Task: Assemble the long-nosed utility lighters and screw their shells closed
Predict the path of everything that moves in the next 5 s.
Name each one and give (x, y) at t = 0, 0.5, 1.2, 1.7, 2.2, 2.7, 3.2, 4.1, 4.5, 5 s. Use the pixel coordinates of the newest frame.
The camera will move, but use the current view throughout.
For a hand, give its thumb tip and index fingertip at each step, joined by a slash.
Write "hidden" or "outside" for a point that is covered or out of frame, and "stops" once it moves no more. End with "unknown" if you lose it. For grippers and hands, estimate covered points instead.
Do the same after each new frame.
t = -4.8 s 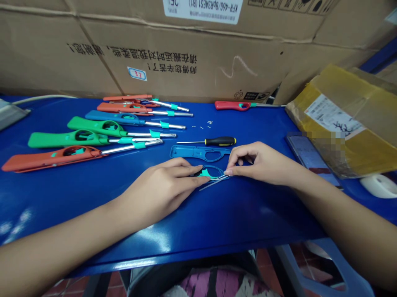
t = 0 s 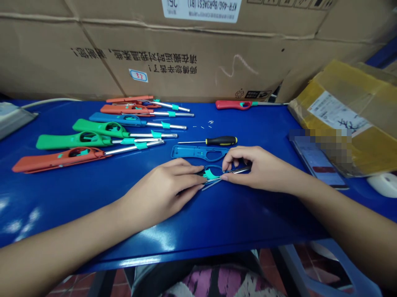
blue lighter body with metal nozzle: (213, 174) (214, 175) (212, 178) (205, 173) (205, 172) (206, 173) stops
clear lighter fuel tank: hidden hidden hidden (167, 166) (171, 162) (190, 166) (188, 171) (187, 162) (179, 155) (179, 173)
left hand: (200, 187)/(209, 183) (199, 192)/(207, 183) (199, 188)/(209, 181) (166, 170)/(165, 164) (167, 165)/(171, 160) (187, 171)/(198, 166) (188, 175)/(198, 169) (201, 175)/(190, 167) (196, 161)/(185, 162) (199, 173)/(200, 163)
right hand: (222, 177)/(226, 174) (226, 174)/(226, 174) (220, 191)/(219, 189) (217, 185)/(215, 184) (217, 181)/(216, 182) (217, 176)/(213, 179) (215, 176)/(213, 180) (217, 174)/(215, 177) (214, 173)/(214, 177) (213, 176)/(212, 180)

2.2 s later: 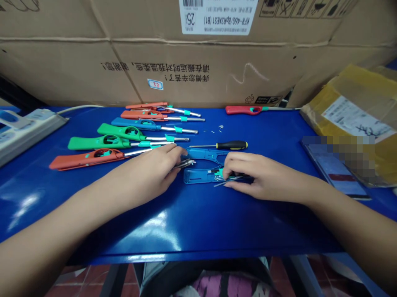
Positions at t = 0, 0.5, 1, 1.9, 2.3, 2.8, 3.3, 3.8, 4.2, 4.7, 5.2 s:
clear lighter fuel tank: (184, 164) (203, 168) (201, 173) (202, 165) (195, 158) (194, 174) (194, 175) (198, 180) stops
left hand: (181, 167)/(184, 163) (200, 173)/(210, 168) (201, 177)/(211, 172) (215, 177)/(205, 169) (210, 164)/(200, 164) (213, 175)/(213, 166) (210, 179)/(206, 175) (213, 186)/(215, 184) stops
right hand: (229, 184)/(228, 184) (228, 179)/(225, 182) (227, 179)/(225, 183) (229, 177)/(227, 180) (226, 176)/(226, 180) (225, 179)/(224, 182) (221, 179)/(221, 183) (221, 180)/(220, 185) stops

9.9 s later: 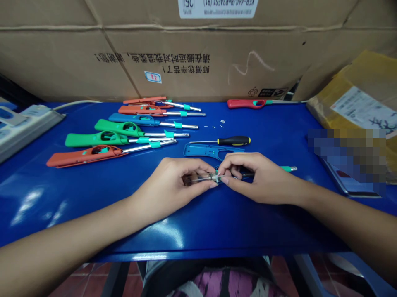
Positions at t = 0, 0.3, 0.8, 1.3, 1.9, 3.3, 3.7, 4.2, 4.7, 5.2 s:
blue lighter body with metal nozzle: (220, 174) (220, 176) (220, 176) (221, 175) (224, 174) stops
left hand: (217, 184)/(218, 178) (217, 183)/(216, 177) (217, 182)/(216, 178) (205, 184)/(207, 178) (199, 179)/(201, 174) (205, 185)/(203, 179) (203, 183)/(203, 178) (203, 176)/(206, 177) (206, 176)/(208, 174) (206, 178)/(210, 171)
right hand: (223, 179)/(221, 181) (222, 175)/(223, 181) (222, 175)/(224, 181) (238, 179)/(241, 175) (239, 179)/(241, 175) (220, 182)/(216, 177) (220, 183)/(211, 178) (223, 182)/(211, 178) (226, 185)/(211, 176) (242, 175)/(230, 160)

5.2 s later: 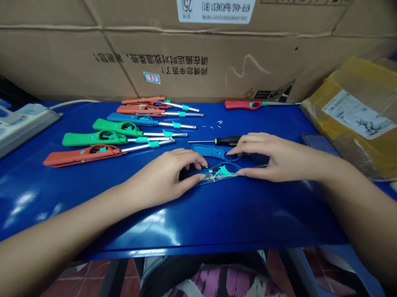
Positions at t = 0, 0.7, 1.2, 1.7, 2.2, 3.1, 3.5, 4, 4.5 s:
blue shell cover half: (214, 153) (214, 153) (214, 153) (214, 153) (216, 150) (212, 150) (214, 143) (213, 161) (213, 168)
left hand: (204, 176)/(208, 169) (204, 183)/(221, 176) (206, 184)/(220, 177) (201, 181)/(218, 175) (202, 179)/(219, 173) (191, 155)/(195, 153) (197, 148)/(194, 142) (203, 172)/(207, 158) (201, 179)/(204, 166)
right hand: (239, 173)/(227, 158) (237, 173)/(227, 165) (240, 170)/(229, 163) (243, 170)/(251, 167) (238, 155)/(244, 151) (237, 154)/(235, 153) (237, 148)/(233, 133) (231, 169)/(227, 155) (228, 176)/(225, 163)

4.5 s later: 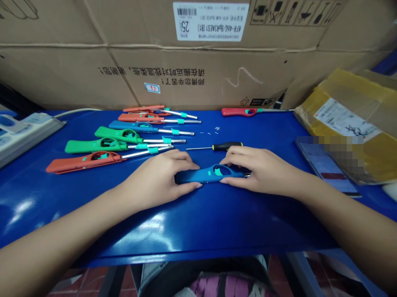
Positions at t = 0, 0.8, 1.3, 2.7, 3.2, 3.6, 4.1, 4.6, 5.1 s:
blue lighter body with metal nozzle: (217, 180) (217, 181) (217, 181) (214, 176) (214, 173) (215, 171) (217, 167) (214, 166) (212, 171)
left hand: (198, 184)/(202, 172) (197, 185)/(199, 174) (197, 188)/(198, 177) (200, 183)/(203, 175) (200, 182)/(203, 178) (198, 177)/(201, 173) (201, 160)/(208, 161) (203, 159)/(214, 167) (204, 189)/(209, 175)
right hand: (225, 181)/(222, 168) (226, 182)/(224, 172) (227, 184)/(223, 171) (222, 176)/(218, 169) (225, 173)/(223, 165) (232, 168)/(232, 165) (222, 178)/(209, 158) (226, 171)/(215, 165) (224, 177)/(214, 171)

